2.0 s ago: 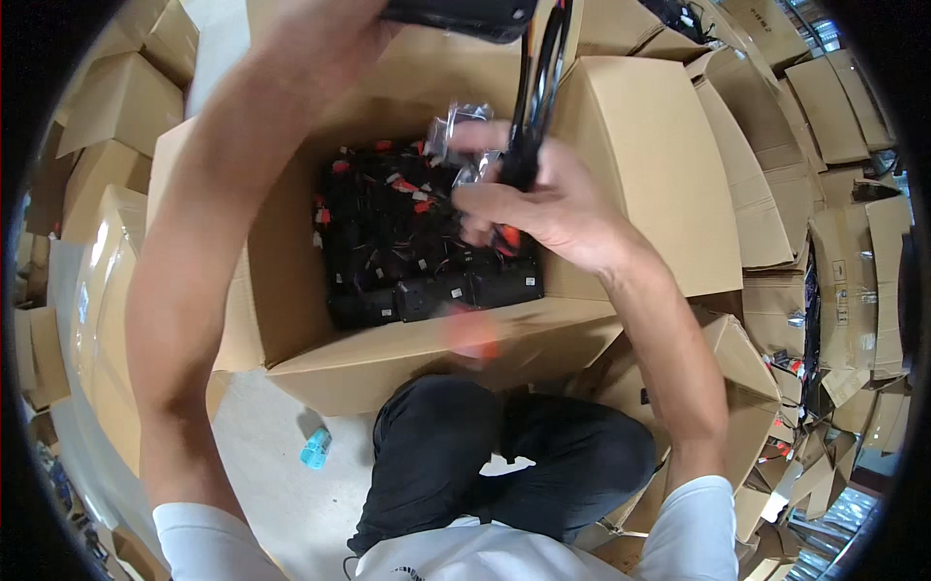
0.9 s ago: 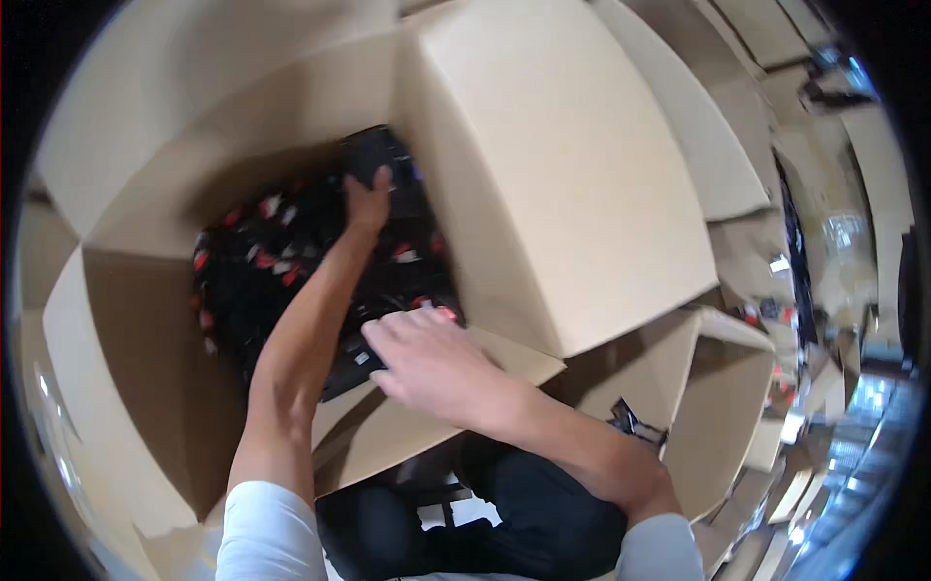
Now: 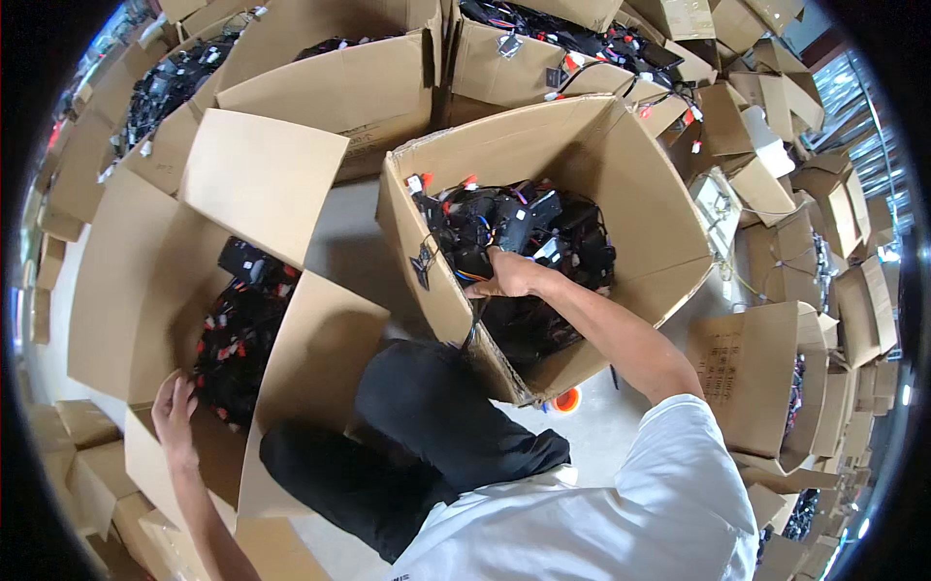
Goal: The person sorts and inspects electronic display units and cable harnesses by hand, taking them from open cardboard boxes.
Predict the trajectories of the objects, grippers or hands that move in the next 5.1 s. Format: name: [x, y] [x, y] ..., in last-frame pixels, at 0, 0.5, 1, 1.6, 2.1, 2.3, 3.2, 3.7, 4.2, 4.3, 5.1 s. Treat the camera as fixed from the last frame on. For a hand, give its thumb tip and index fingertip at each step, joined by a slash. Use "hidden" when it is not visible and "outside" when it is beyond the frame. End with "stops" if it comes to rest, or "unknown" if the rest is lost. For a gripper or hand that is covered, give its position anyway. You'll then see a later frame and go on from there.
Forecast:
black display unit with cables: [477, 264] [539, 201] [320, 273] [267, 340] [75, 362] [99, 380] [228, 181] hidden [164, 205] [115, 222] [64, 356]
black display unit with cables: hidden hidden hidden hidden hidden [522, 230] [471, 299] [507, 304] [407, 375] [523, 328] [187, 287]
left hand: [179, 381]/[180, 371] [323, 299]/[320, 253] [47, 381]/[119, 200] [247, 417]/[240, 343] [62, 454]/[58, 429] [79, 457]/[83, 424] [237, 248]/[194, 215] unknown
right hand: [468, 287]/[482, 264] [539, 252]/[534, 189] [393, 370]/[322, 251] [387, 403]/[318, 315] [504, 311]/[521, 309] [558, 275]/[558, 267] [500, 305]/[473, 274] [501, 316]/[497, 264] [565, 279]/[540, 258] [695, 212]/[673, 197] [146, 107]/[151, 179]

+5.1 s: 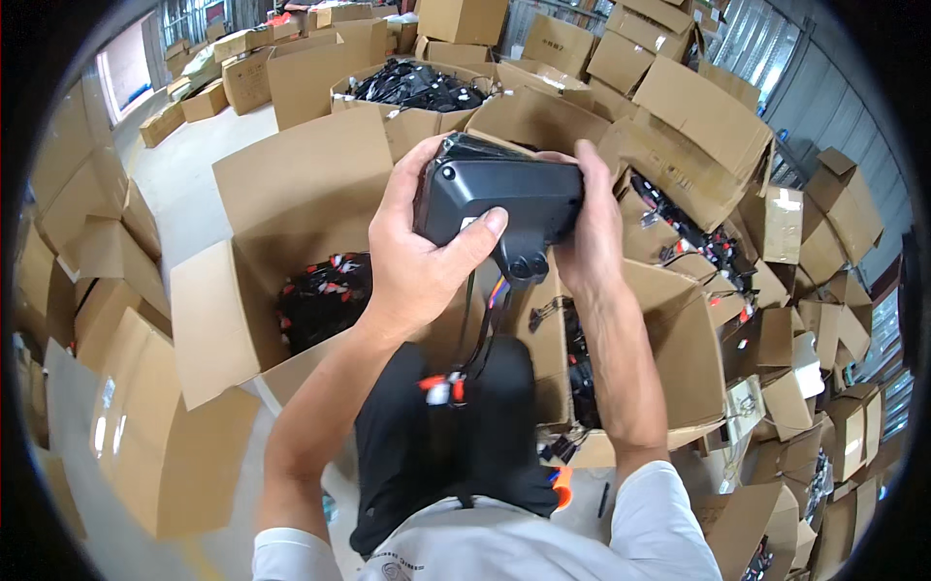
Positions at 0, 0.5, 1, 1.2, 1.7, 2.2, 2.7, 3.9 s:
black display unit with cables: [480, 148] [379, 98] [313, 211] hidden hidden hidden hidden hidden
black display unit with cables: [502, 200] [418, 128] [333, 221] [352, 247] [343, 269] [366, 255] stops
black display unit with cables: hidden hidden hidden hidden hidden [578, 373] [646, 307] [441, 222]
left hand: [501, 217]/[446, 141] [394, 173]/[387, 108] [331, 212]/[334, 222] [356, 249]/[352, 259] [342, 265]/[339, 276] [356, 216]/[355, 215] [573, 308]/[570, 309] [447, 216]/[453, 207]
right hand: [588, 149]/[541, 156] [468, 33]/[461, 21] [397, 234]/[395, 227] [403, 228]/[402, 215] [575, 253]/[580, 244] [573, 384]/[584, 373] [655, 332]/[675, 315] [564, 404]/[554, 401]

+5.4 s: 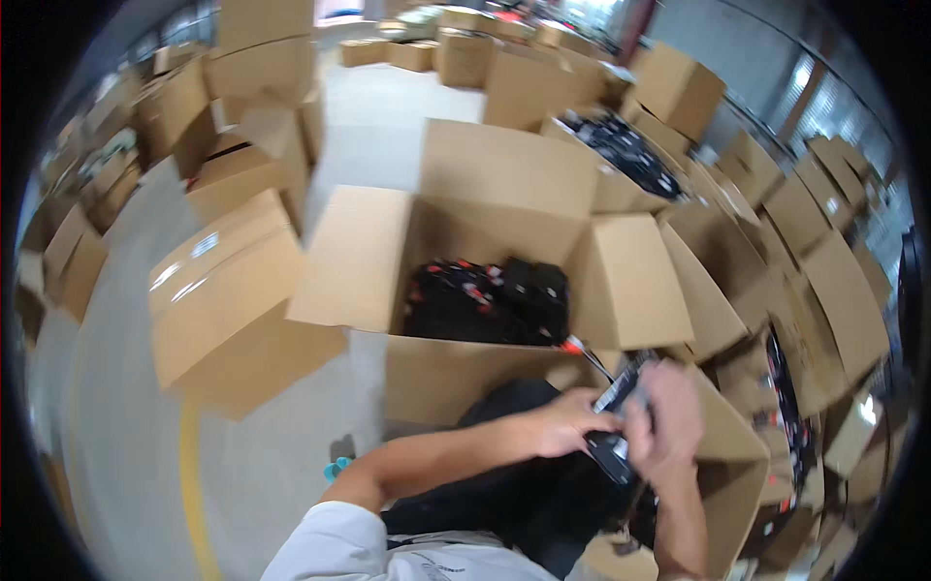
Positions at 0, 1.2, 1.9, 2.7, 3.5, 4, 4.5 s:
black display unit with cables: [610, 447] [581, 346] hidden hidden hidden hidden hidden
black display unit with cables: [623, 395] [604, 364] [490, 265] [452, 274] hidden hidden hidden
black display unit with cables: hidden hidden hidden hidden [729, 483] [722, 373] [497, 171]
left hand: [622, 422]/[630, 411] [598, 386]/[595, 358] [492, 267]/[483, 268] [462, 254]/[442, 261] [627, 343]/[629, 331] [700, 372]/[723, 348] [487, 196]/[458, 168]
right hand: [637, 398]/[647, 380] [645, 289]/[640, 288] [546, 263]/[545, 248] [704, 432]/[710, 429] [731, 496]/[727, 498] [740, 413]/[718, 417] [639, 487]/[634, 496]

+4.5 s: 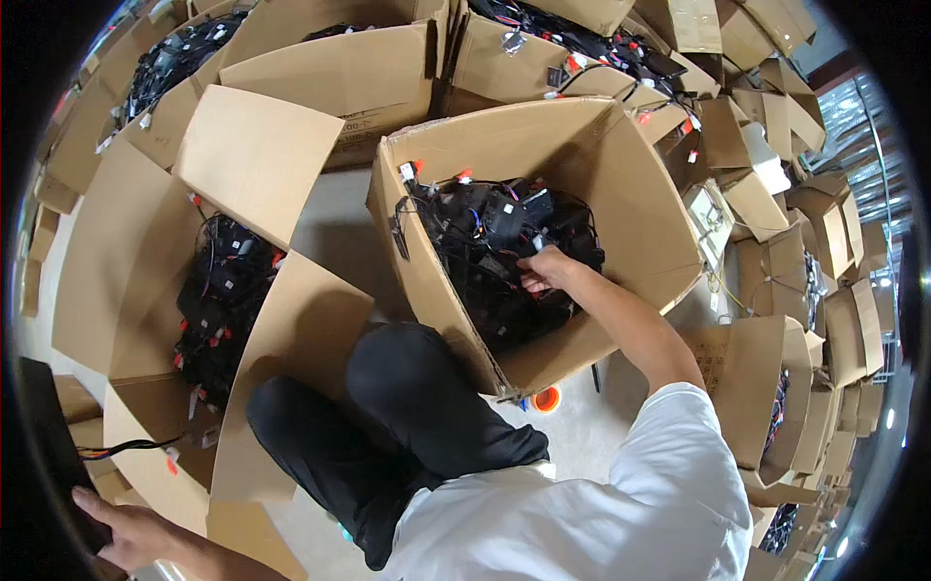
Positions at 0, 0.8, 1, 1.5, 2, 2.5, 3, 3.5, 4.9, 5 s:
black display unit with cables: [58, 450] [101, 422] [100, 418] [111, 392] [108, 402] [118, 406] [135, 314] [141, 338] hidden hidden
black display unit with cables: hidden [485, 140] [526, 135] [617, 32] [659, 20] [579, 107] hidden [184, 346] [197, 342] [197, 344]
right hand: [516, 258]/[523, 267] [521, 161]/[533, 163] [550, 165]/[563, 168] [633, 81]/[649, 88] [690, 82]/[693, 78] [619, 145]/[626, 151] [764, 52]/[772, 23] [282, 374]/[230, 338] [223, 320]/[200, 312] [225, 321]/[200, 313]

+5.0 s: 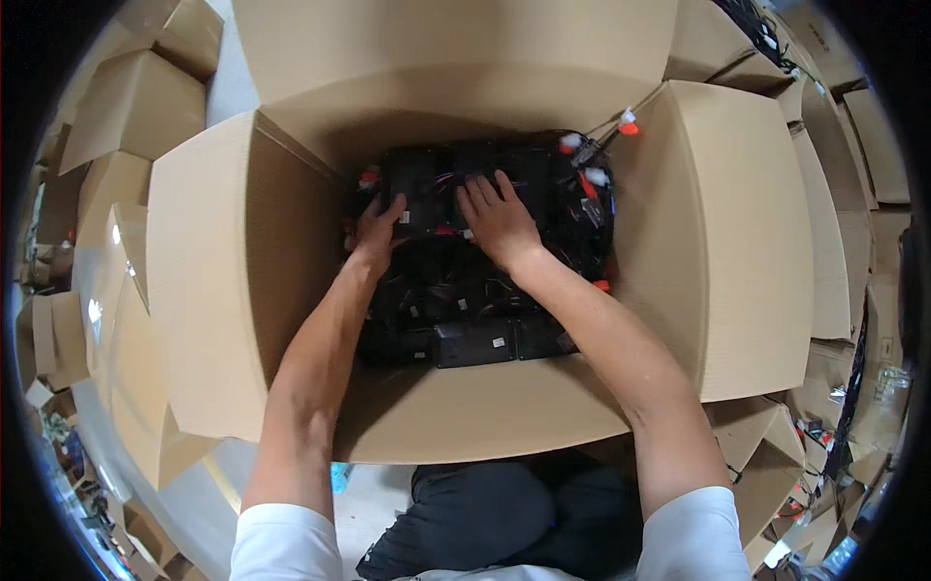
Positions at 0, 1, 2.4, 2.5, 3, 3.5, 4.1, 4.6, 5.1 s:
black display unit with cables: hidden [680, 479] hidden hidden [187, 441] [551, 530] hidden outside outside
black display unit with cables: hidden hidden hidden hidden [709, 444] [768, 566] outside [732, 549] outside
left hand: [407, 193]/[397, 188] [388, 187]/[383, 170] unknown
right hand: [477, 227]/[465, 186] [674, 496]/[674, 503] [698, 459]/[700, 460] [699, 451]/[700, 445] [699, 449]/[713, 439] [783, 569]/[787, 562] unknown

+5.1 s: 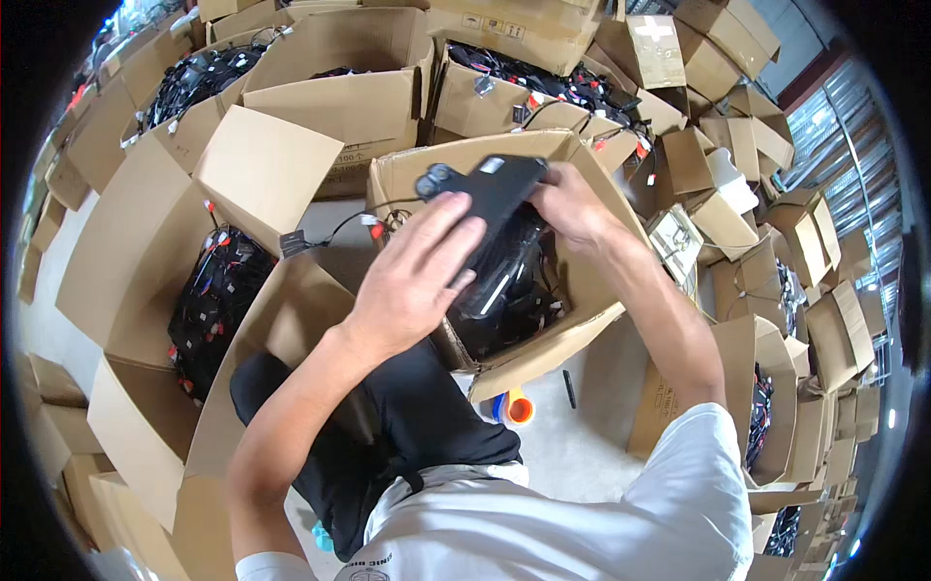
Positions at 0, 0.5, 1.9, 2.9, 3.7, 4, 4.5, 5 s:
black display unit with cables: [502, 269] [417, 236] [235, 179] [158, 380] [191, 383] [169, 361] [179, 364] [165, 375]
black display unit with cables: [487, 200] [404, 159] [252, 238] [204, 429] [220, 434] [205, 422] [217, 427] [209, 442]
left hand: [462, 273]/[480, 222] [384, 238]/[386, 182] [210, 249]/[201, 238] [179, 465]/[184, 445] [202, 461]/[195, 441] [179, 455]/[180, 432] [191, 470]/[190, 443] [185, 487]/[181, 456]
right hand: [512, 180]/[500, 183] [442, 112]/[409, 137] [464, 245]/[472, 251] [430, 317]/[420, 243] [750, 314]/[764, 241] [730, 282]/[718, 217] [452, 369]/[453, 345] [473, 365]/[469, 353]

